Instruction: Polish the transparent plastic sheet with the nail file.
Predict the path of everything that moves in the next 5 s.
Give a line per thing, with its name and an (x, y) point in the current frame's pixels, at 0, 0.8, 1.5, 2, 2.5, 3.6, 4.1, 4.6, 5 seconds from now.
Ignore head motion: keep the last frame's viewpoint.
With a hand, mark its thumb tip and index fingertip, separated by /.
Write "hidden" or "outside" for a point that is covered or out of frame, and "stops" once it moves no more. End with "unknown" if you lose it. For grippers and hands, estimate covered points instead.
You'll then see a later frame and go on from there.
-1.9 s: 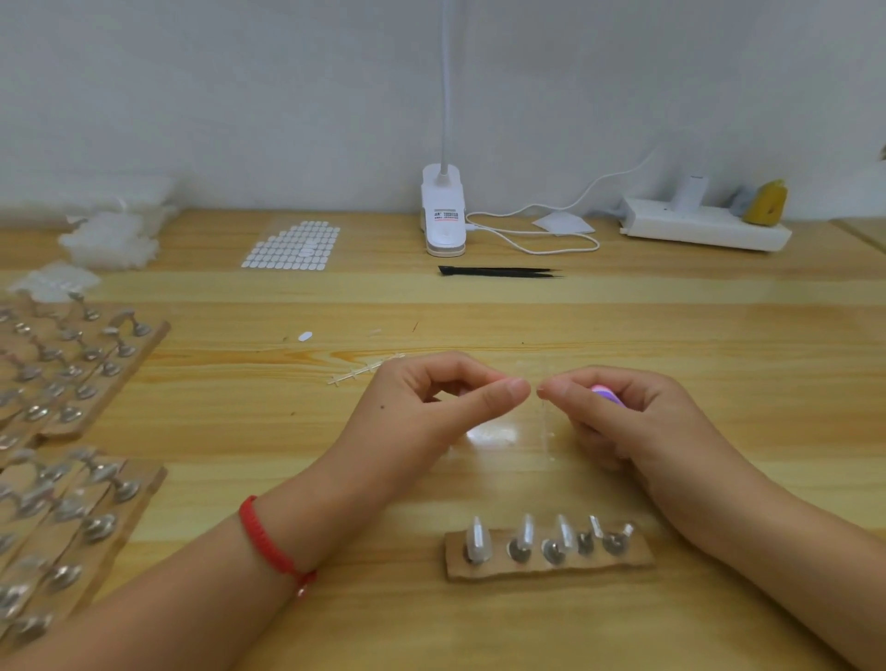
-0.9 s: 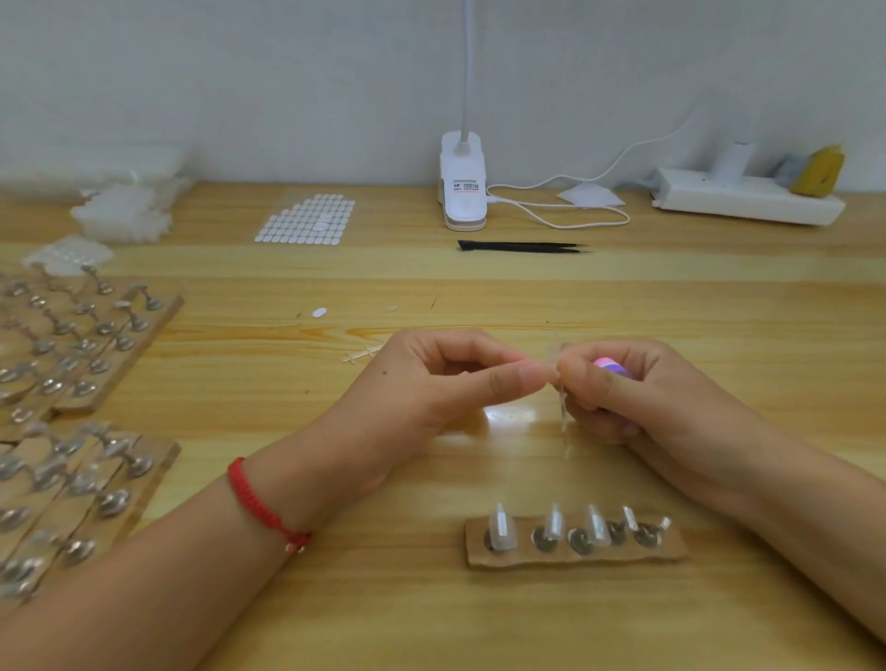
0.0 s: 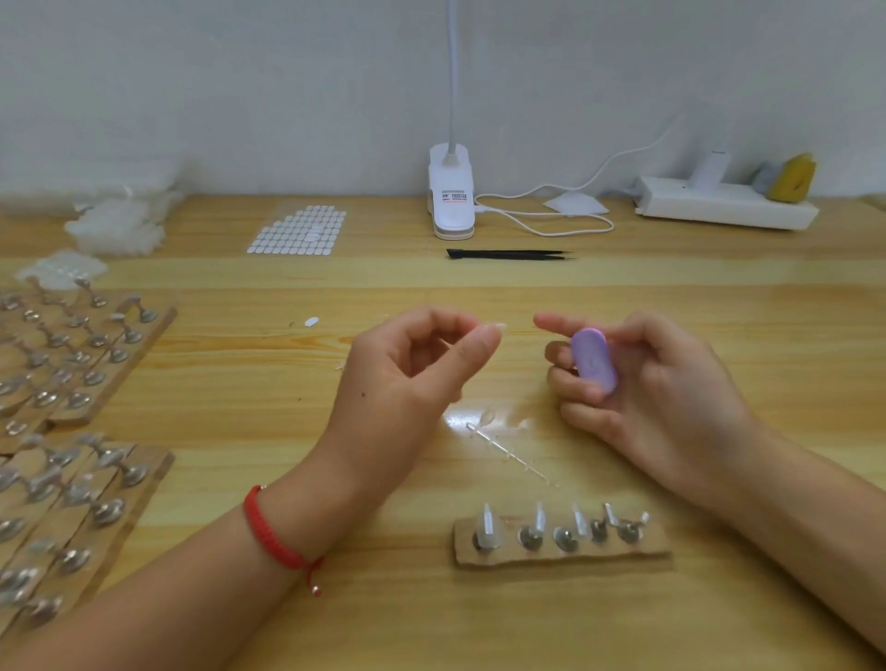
purple and pink nail buffer: (592, 360) (522, 372) (517, 379) (519, 378) (517, 383) (530, 361) (532, 358) (536, 353) (522, 380)
clear plastic nail tip: (498, 328) (506, 340) (498, 343) (498, 345) (496, 342) (512, 366) (518, 365) (513, 358) (502, 348)
left hand: (500, 333)/(494, 349) (512, 338)/(514, 352) (506, 344)/(495, 369) (508, 348)/(488, 372) (501, 344)/(486, 367) (514, 359)/(493, 386) (535, 362)/(512, 382) (515, 352)/(513, 373) (507, 349)/(504, 372)
right hand: (592, 344)/(530, 331) (538, 364)/(502, 339) (536, 364)/(502, 344) (536, 361)/(500, 342) (537, 370)/(497, 349) (544, 355)/(507, 339) (551, 351)/(509, 333) (549, 352)/(515, 334) (527, 364)/(501, 344)

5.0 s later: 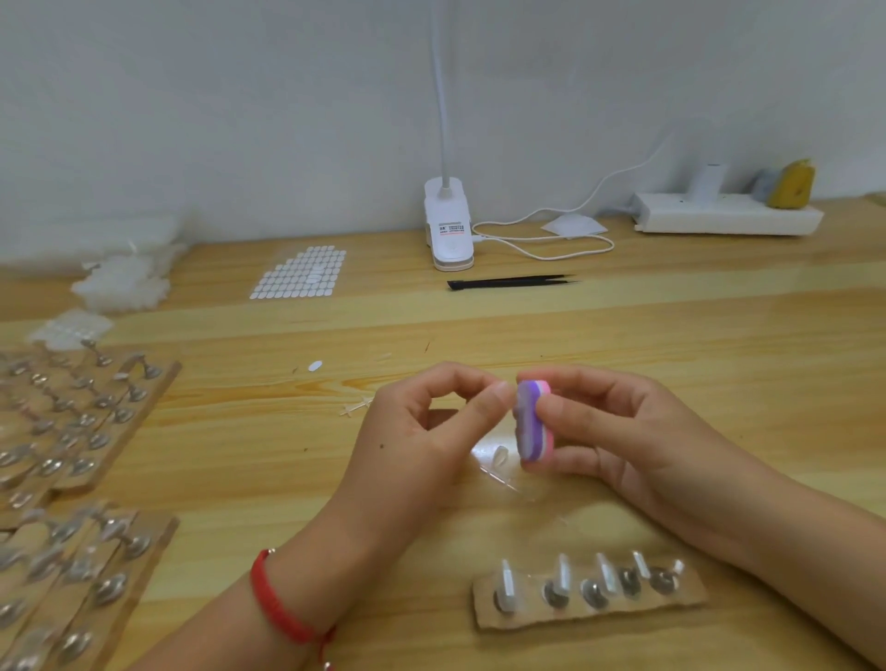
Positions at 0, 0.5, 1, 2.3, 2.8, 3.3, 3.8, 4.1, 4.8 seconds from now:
purple and pink nail buffer: (533, 421) (537, 421) (534, 423) (522, 417) (537, 391) (531, 413) (532, 409) (543, 394) (545, 437)
clear plastic nail tip: (509, 389) (512, 381) (512, 385) (508, 384) (503, 383) (508, 387) (509, 386) (520, 388) (502, 372)
left hand: (515, 390)/(514, 413) (521, 387)/(517, 409) (516, 386)/(511, 416) (524, 379)/(501, 419) (503, 378)/(496, 416) (507, 384)/(503, 415) (509, 384)/(506, 418) (518, 386)/(515, 415) (510, 374)/(506, 398)
right hand: (537, 404)/(508, 383) (552, 402)/(512, 378) (541, 399)/(507, 377) (538, 433)/(528, 393) (562, 394)/(546, 372) (540, 408)/(525, 381) (545, 398)/(524, 376) (557, 385)/(526, 368) (544, 408)/(506, 390)

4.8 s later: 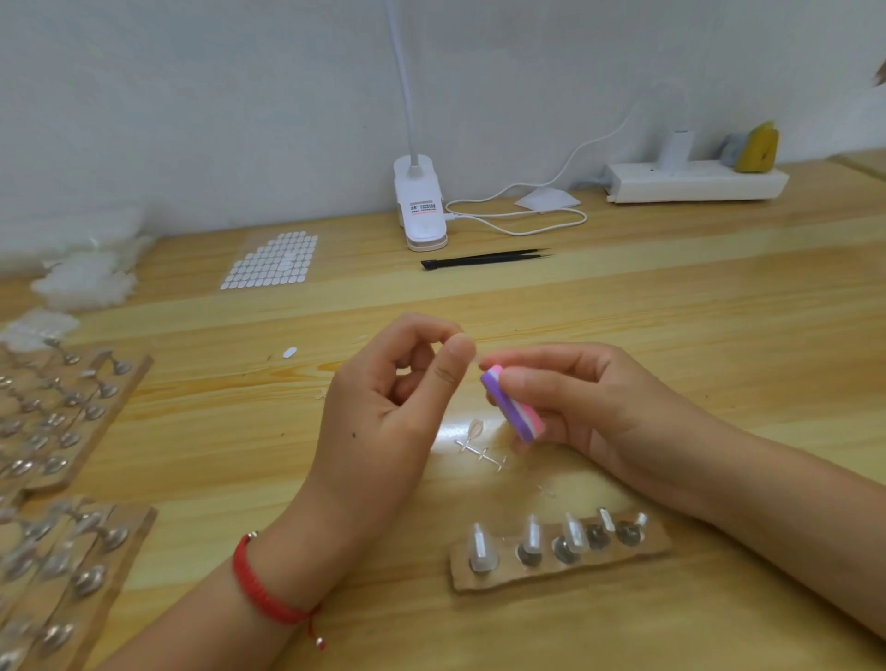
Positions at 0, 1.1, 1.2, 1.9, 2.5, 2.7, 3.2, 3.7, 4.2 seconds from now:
purple and pink nail buffer: (512, 404) (509, 363) (508, 370) (501, 390) (494, 372) (488, 372) (479, 392) (480, 384) (479, 376)
clear plastic nail tip: (468, 343) (485, 353) (485, 357) (476, 349) (452, 333) (475, 348) (478, 350) (475, 347) (468, 342)
left hand: (476, 345)/(474, 369) (498, 359)/(486, 379) (496, 355)/(484, 381) (480, 352)/(473, 373) (456, 332)/(453, 351) (479, 348)/(477, 368) (482, 350)/(479, 372) (481, 346)/(481, 369) (472, 341)/(475, 361)
right hand: (509, 376)/(474, 362) (530, 344)/(487, 323) (525, 346)/(483, 330) (509, 366)/(462, 354) (524, 359)/(486, 342) (517, 366)/(488, 346) (503, 384)/(475, 363) (508, 386)/(487, 362) (504, 375)/(473, 346)

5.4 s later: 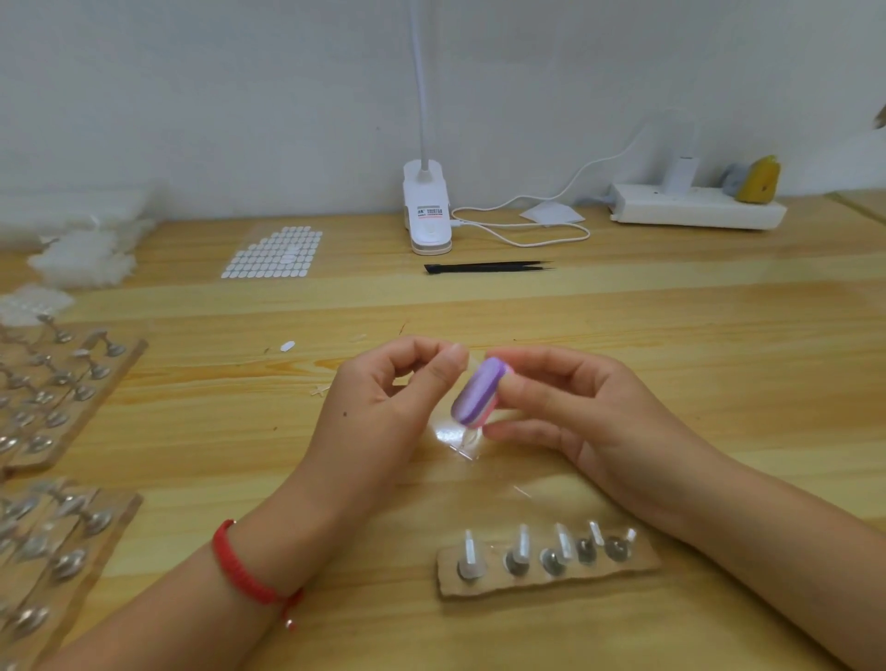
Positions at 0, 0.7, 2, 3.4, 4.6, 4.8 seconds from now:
purple and pink nail buffer: (479, 392) (503, 360) (494, 371) (515, 379) (587, 422) (585, 432)
clear plastic nail tip: (462, 351) (471, 356) (465, 351) (495, 386) (524, 396) (522, 412)
left hand: (465, 344)/(472, 370) (475, 350)/(482, 371) (469, 345)/(473, 372) (517, 380)/(501, 412) (543, 425)/(533, 376) (541, 434)/(537, 400)
right hand: (513, 377)/(485, 354) (529, 352)/(496, 340) (522, 360)/(487, 344) (523, 364)/(491, 359) (534, 405)/(552, 422) (527, 416)/(544, 432)

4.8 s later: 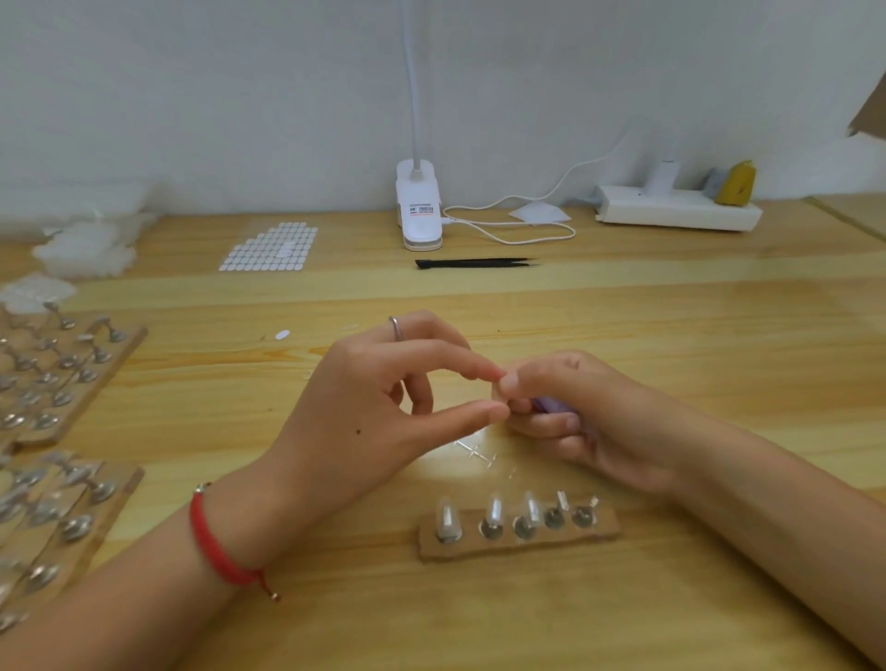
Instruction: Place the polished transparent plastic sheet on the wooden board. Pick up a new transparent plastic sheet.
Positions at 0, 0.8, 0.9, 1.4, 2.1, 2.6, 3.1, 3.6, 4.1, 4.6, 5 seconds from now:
purple and pink nail buffer: (552, 407) (574, 361) (573, 361) (573, 361) (573, 361) (571, 362) (575, 359) (540, 371) (557, 370) (565, 349) (565, 349)
thin clear plastic sprue strip: (486, 459) (486, 459) (486, 459) (486, 459) (486, 459) (486, 459) (486, 459) (499, 392) (543, 404) (505, 387) (513, 401)
clear plastic nail tip: (498, 392) (564, 499) (563, 500) (562, 498) (560, 493) stops
small clear plastic nail tip: hidden hidden hidden hidden hidden hidden hidden (464, 378) (489, 375) (478, 360) (481, 366)
left hand: (512, 408)/(510, 378) (616, 531)/(579, 478) (614, 531)/(577, 478) (601, 526)/(566, 489) (600, 517)/(559, 492) (600, 526)/(557, 498) (464, 450)/(485, 403) (474, 383)/(466, 375) (503, 377)/(490, 372) (485, 365)/(485, 368) (489, 365)/(482, 375)
right hand: (500, 392)/(516, 408) (540, 317)/(514, 333) (538, 319)/(514, 334) (537, 321)/(516, 334) (535, 324)/(517, 336) (534, 326)/(514, 338) (539, 323)/(523, 334) (508, 346)/(475, 343) (492, 377)/(461, 345) (496, 371)/(486, 339) (496, 375)/(507, 352)

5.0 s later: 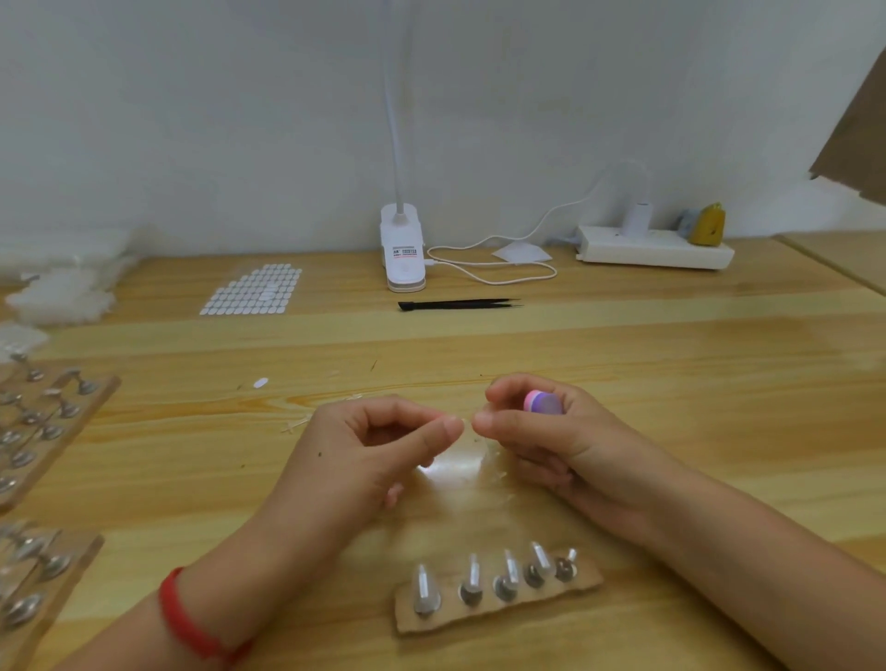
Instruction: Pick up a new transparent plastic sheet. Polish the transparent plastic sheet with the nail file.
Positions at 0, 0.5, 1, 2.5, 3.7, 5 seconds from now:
purple and pink nail buffer: (543, 405) (539, 411) (537, 413) (529, 419) (454, 424) (461, 409)
thin clear plastic sprue strip: (490, 463) (483, 467) (468, 464) (471, 467) (432, 507) (432, 507)
small clear plastic nail tip: (458, 423) (463, 429) (456, 419) (433, 393) (434, 398) (441, 407)
left hand: (466, 424)/(460, 431) (461, 428)/(448, 432) (477, 425)/(478, 446) (438, 394)/(438, 394) (434, 395)/(449, 406) (442, 400)/(462, 410)
right hand: (474, 432)/(485, 408) (460, 430)/(495, 417) (460, 431)/(498, 415) (452, 429)/(504, 433) (459, 415)/(437, 395) (472, 414)/(447, 391)

